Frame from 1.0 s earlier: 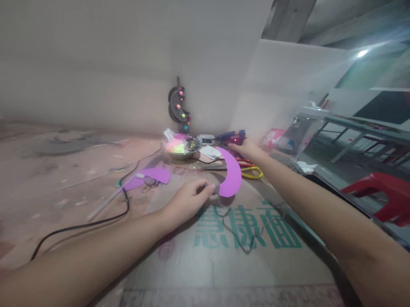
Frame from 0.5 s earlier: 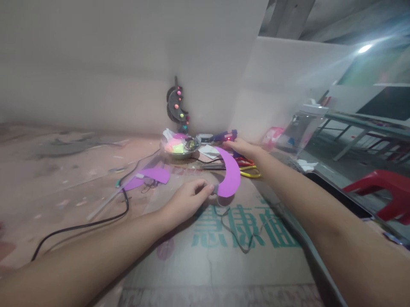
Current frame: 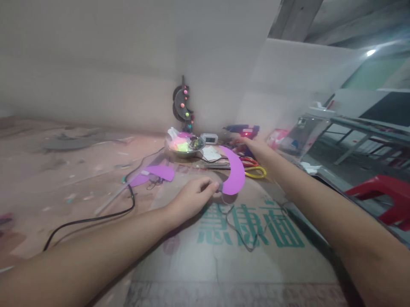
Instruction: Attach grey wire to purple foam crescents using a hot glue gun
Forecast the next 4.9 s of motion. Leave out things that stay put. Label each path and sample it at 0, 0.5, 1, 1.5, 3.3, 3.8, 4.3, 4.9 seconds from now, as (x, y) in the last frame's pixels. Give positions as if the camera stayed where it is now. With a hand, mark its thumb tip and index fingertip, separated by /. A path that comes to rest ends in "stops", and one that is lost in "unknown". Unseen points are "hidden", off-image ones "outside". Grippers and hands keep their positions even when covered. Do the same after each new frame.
purple foam crescent: (237, 173) (232, 165) (231, 170) stops
blue hot glue gun: (244, 130) (269, 183) (262, 193) stops
right hand: (236, 140)/(236, 141) (260, 192)/(254, 192) (253, 202)/(253, 203) (251, 202)/(251, 203) (250, 201)/(253, 203) (252, 200)/(256, 204) (254, 199)/(256, 203) (252, 198)/(252, 199)

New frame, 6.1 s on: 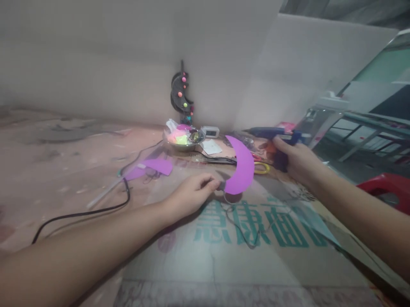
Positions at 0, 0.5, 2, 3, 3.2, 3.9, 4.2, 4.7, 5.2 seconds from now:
purple foam crescent: (245, 167) (241, 165) (239, 181) (258, 200) (260, 203) (259, 181) (257, 180) (254, 181) (241, 165)
blue hot glue gun: (278, 136) (221, 137) (225, 140) stops
grey wire strand: (234, 223) (233, 221) (233, 179) (237, 182) (238, 184) (230, 195) (227, 195) (227, 195) (223, 183)
left hand: (219, 182)/(215, 194) (219, 179)/(214, 191) (220, 187)/(214, 197) (228, 204)/(220, 212) (229, 207)/(220, 216) (228, 197)/(221, 205) (226, 194)/(218, 204) (226, 195)/(218, 204) (221, 186)/(217, 196)
right hand: (271, 138)/(267, 145) (220, 142)/(224, 143) (238, 173)/(236, 176) (241, 162)/(242, 165) (243, 160)/(243, 162) unknown

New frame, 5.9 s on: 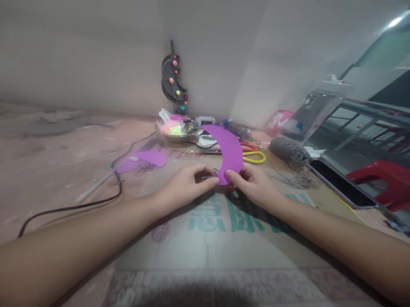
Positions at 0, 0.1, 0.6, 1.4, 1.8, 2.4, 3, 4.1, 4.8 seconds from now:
purple foam crescent: (232, 153) (232, 153) (235, 148) (233, 150) (236, 147) (242, 150) (229, 211) (230, 197) (236, 199)
grey wire strand: (217, 174) (216, 175) (215, 175) (216, 179) (218, 175) (218, 173) (221, 171) (214, 165) (215, 166)
left hand: (219, 180)/(217, 180) (218, 179)/(217, 182) (214, 168)/(218, 178) (198, 151)/(196, 165) (217, 178)/(218, 182) (202, 158)/(204, 158) (214, 176)/(208, 187) (206, 162)/(208, 177) (204, 162)/(208, 162)

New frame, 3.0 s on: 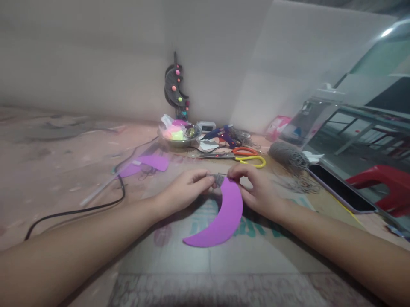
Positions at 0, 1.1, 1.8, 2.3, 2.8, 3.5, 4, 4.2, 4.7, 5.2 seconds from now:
purple foam crescent: (230, 215) (231, 201) (236, 204) (236, 219) (232, 205) (232, 202) (229, 199) stops
grey wire strand: (222, 176) (215, 169) (216, 171) (219, 181) (225, 171) (232, 179) (230, 204) (231, 210) (229, 206) (228, 207)
left hand: (215, 180)/(209, 191) (207, 167)/(209, 182) (205, 167)/(209, 167) (217, 179)/(212, 190) (210, 172)/(207, 184) (209, 169)/(206, 181) (206, 168)/(204, 178) (205, 168)/(204, 177) (208, 167)/(206, 179) (207, 169)/(206, 180)

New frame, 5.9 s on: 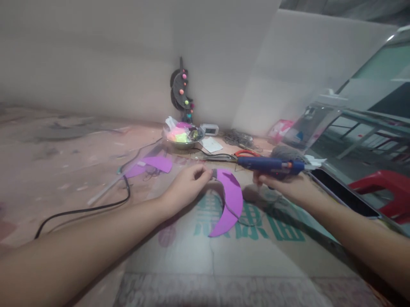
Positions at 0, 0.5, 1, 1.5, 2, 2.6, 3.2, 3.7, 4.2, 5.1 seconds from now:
purple foam crescent: (233, 204) (234, 207) (234, 209) (234, 207) (234, 208) (235, 209) (236, 211) (237, 214) (237, 215) (240, 210)
blue hot glue gun: (269, 165) (264, 187) (264, 189) (265, 190) (265, 190) (267, 190) (268, 188) (268, 188) (252, 160) (236, 130)
grey wire strand: (231, 211) (232, 213) (234, 214) (234, 212) (234, 212) (234, 214) stops
left hand: (212, 172)/(206, 183) (214, 175)/(209, 186) (215, 175)/(208, 186) (215, 173)/(209, 186) stops
right hand: (256, 175)/(257, 177) (250, 196)/(257, 197) (250, 197)/(255, 197) (250, 196)/(256, 197) (250, 196)/(256, 197) (251, 195)/(259, 196) (253, 193)/(262, 196) (252, 192)/(261, 195) unknown

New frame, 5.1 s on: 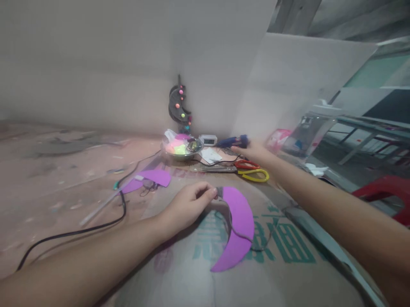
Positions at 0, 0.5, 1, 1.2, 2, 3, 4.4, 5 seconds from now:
purple foam crescent: (242, 229) (242, 228) (241, 226) (240, 226) (241, 226) (241, 227) (241, 226) (234, 213)
blue hot glue gun: (234, 142) (224, 147) (224, 150) (224, 159) (225, 156) (224, 145) stops
grey wire strand: (238, 235) (238, 235) (238, 232) (237, 230) (238, 232) (238, 233) (237, 232) (233, 200)
left hand: (216, 190)/(211, 203) (217, 189)/(211, 203) (215, 189)/(210, 201) (216, 189)/(210, 201) (216, 190)/(212, 202) (216, 190)/(211, 203) (216, 189)/(211, 202) (208, 181)/(204, 193)
right hand: (231, 149)/(232, 148) (221, 153)/(223, 153) (241, 158)/(240, 149) (236, 166)/(236, 150) (234, 160)/(227, 155) (230, 152)/(231, 148) (241, 152)/(244, 154) (248, 228)/(244, 228)

